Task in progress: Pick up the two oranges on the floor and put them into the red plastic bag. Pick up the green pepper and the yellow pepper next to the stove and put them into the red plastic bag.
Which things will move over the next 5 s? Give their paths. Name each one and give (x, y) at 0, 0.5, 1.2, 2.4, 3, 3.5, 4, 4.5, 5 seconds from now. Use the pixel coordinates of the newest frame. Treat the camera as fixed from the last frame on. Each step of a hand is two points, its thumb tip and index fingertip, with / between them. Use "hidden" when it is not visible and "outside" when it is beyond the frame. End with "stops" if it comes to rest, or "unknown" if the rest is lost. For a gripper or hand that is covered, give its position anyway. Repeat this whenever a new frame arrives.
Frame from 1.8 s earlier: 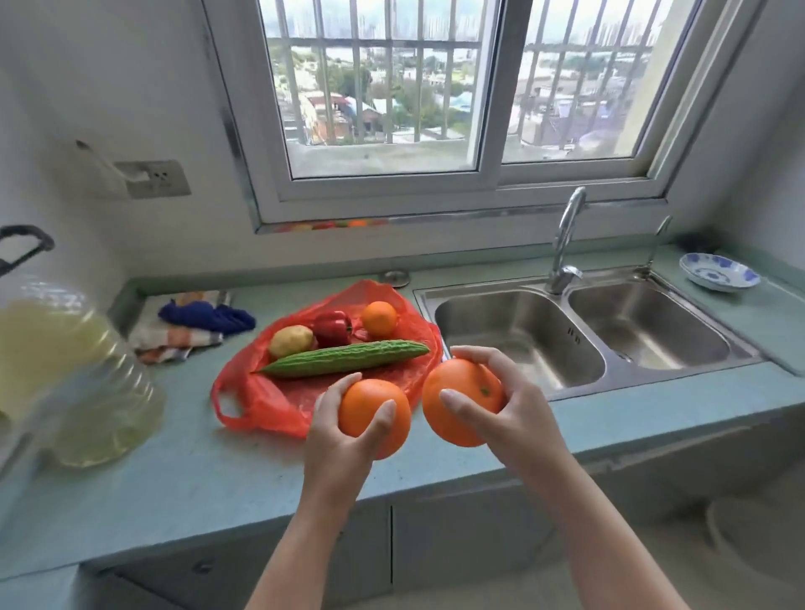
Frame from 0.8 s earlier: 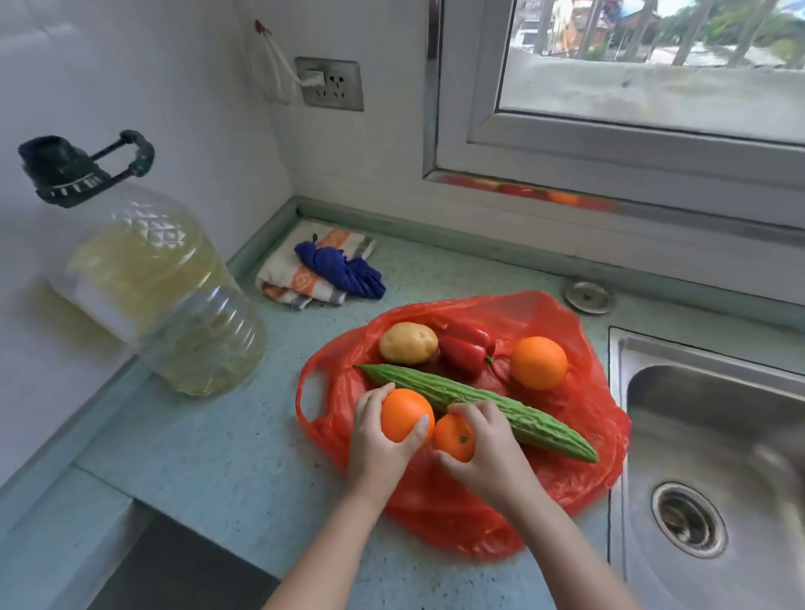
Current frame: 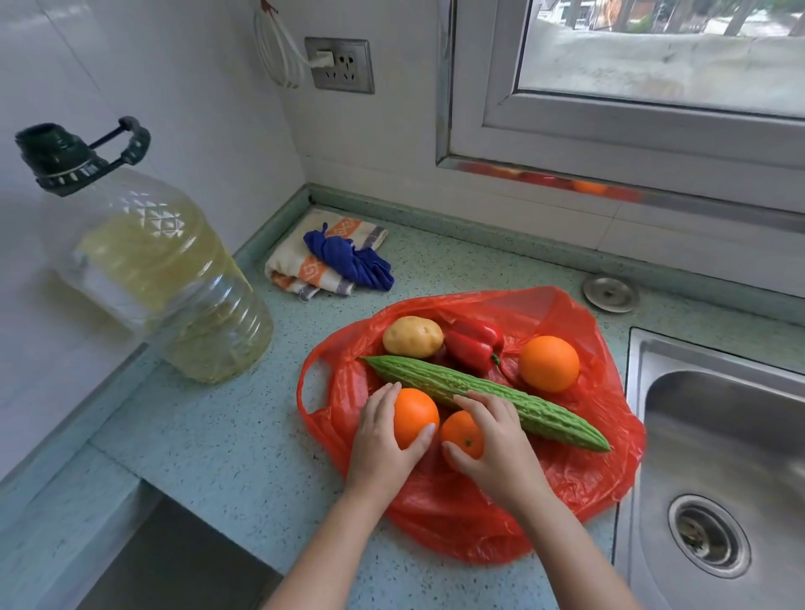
left hand: (434, 421)/(399, 381) (426, 405)/(413, 375) (293, 470)/(281, 436) unknown
right hand: (445, 441)/(454, 394) (462, 423)/(471, 382) (331, 468)/(330, 431) unknown

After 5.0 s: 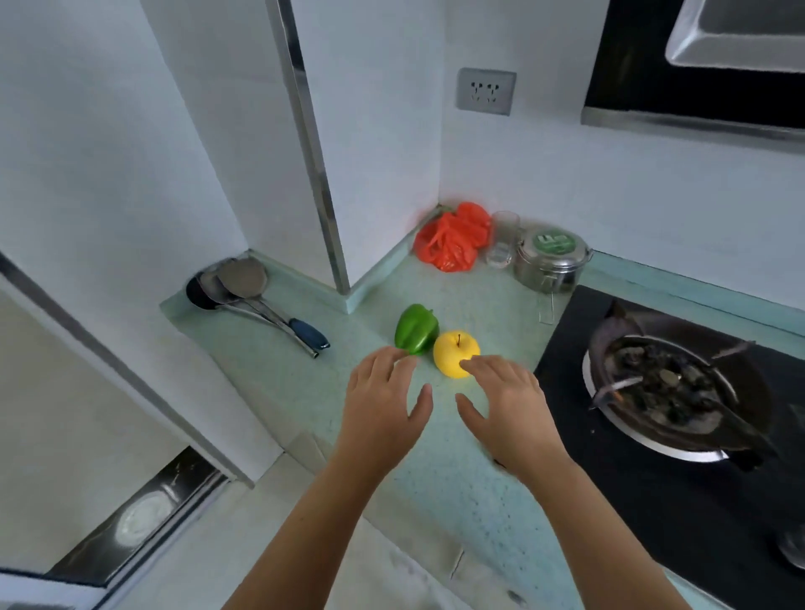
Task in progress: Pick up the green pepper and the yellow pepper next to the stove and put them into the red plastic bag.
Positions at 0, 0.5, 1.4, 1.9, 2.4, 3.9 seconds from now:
green bell pepper: (416, 328) (416, 328) (421, 324) (420, 322) (452, 307) hidden
yellow apple-shaped pepper: (457, 353) (457, 353) (454, 349) (453, 352) (492, 358) hidden
left hand: (422, 384)/(410, 366) (419, 329)/(411, 310) (429, 343)/(426, 306) (432, 340)/(426, 299) (461, 328)/(461, 281) unknown
right hand: (460, 400)/(463, 370) (444, 348)/(460, 321) (431, 339)/(468, 324) (430, 341)/(468, 327) (465, 344)/(510, 330) unknown

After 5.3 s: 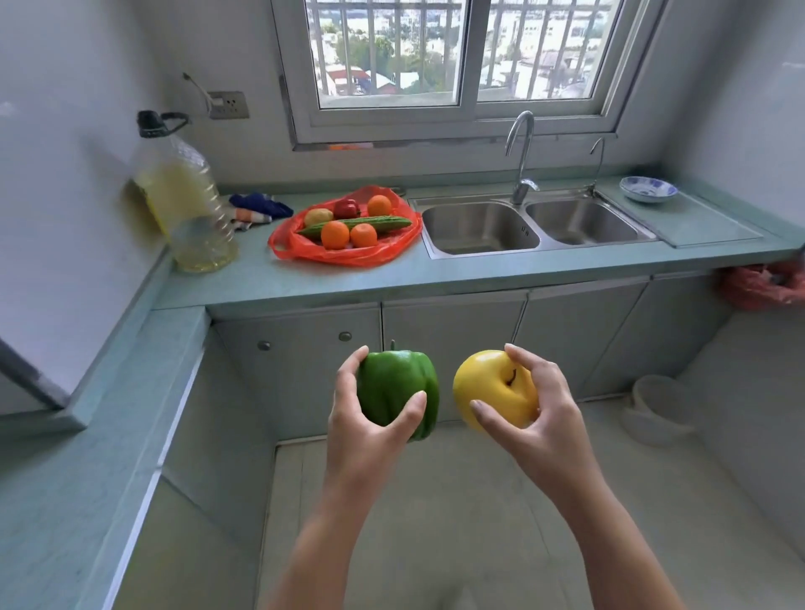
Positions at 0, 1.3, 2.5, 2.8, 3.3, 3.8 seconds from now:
green bell pepper: (398, 392) (317, 194) (336, 188) (344, 190) stops
yellow apple-shaped pepper: (496, 391) (370, 189) (381, 197) (383, 196) (370, 196) (368, 195)
left hand: (427, 399)/(372, 343) (331, 193)/(302, 178) (345, 193)/(329, 176) (353, 195)/(338, 178) (353, 200)/(340, 178) (354, 202)/(334, 182)
right hand: (473, 410)/(499, 345) (357, 194)/(372, 172) (373, 201)/(383, 185) (375, 199)/(385, 184) (362, 200)/(371, 186) (358, 198)/(368, 187)

